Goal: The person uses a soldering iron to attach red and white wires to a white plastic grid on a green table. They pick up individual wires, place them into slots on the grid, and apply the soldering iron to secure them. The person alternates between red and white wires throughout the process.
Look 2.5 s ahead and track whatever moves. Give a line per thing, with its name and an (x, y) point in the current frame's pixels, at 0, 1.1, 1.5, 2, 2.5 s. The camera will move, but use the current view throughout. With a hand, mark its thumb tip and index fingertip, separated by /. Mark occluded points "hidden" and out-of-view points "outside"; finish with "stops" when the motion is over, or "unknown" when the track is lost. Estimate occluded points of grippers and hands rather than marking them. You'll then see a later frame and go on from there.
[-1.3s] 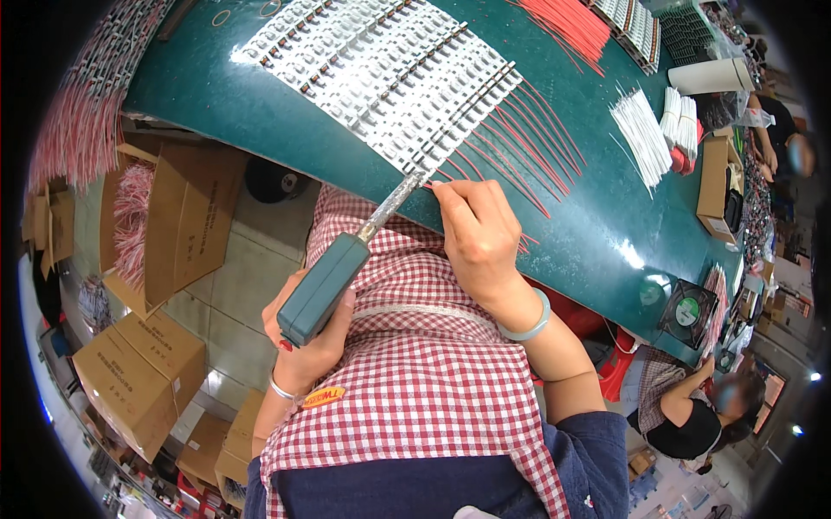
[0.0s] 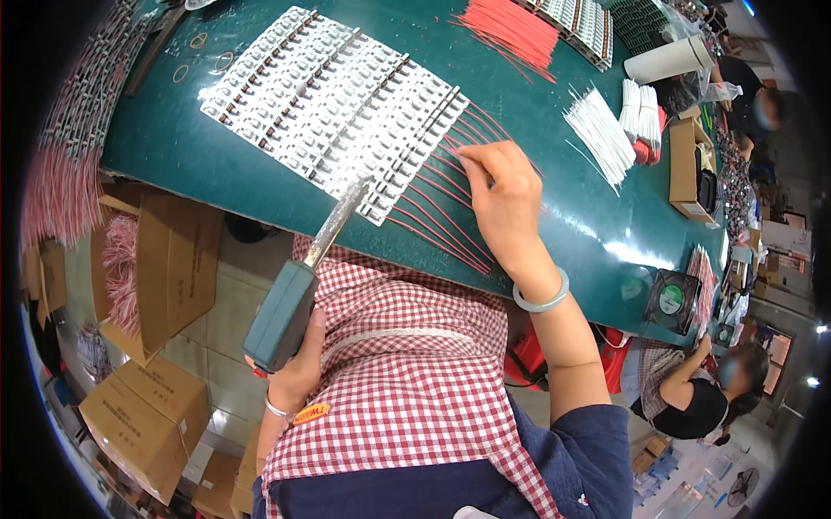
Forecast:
dark green soldering gun: (290, 298) (266, 248) (280, 209) (254, 199) (44, 301)
small bunch of white wires: hidden hidden (596, 142) (599, 127) (571, 105)
left hand: (317, 315)/(301, 301) (301, 274)/(279, 249) (313, 244)/(297, 218) (292, 237)/(269, 206) unknown
right hand: (468, 162)/(469, 156) (547, 122)/(553, 88) (582, 145)/(588, 128) (604, 129)/(601, 116) (534, 138)/(533, 138)

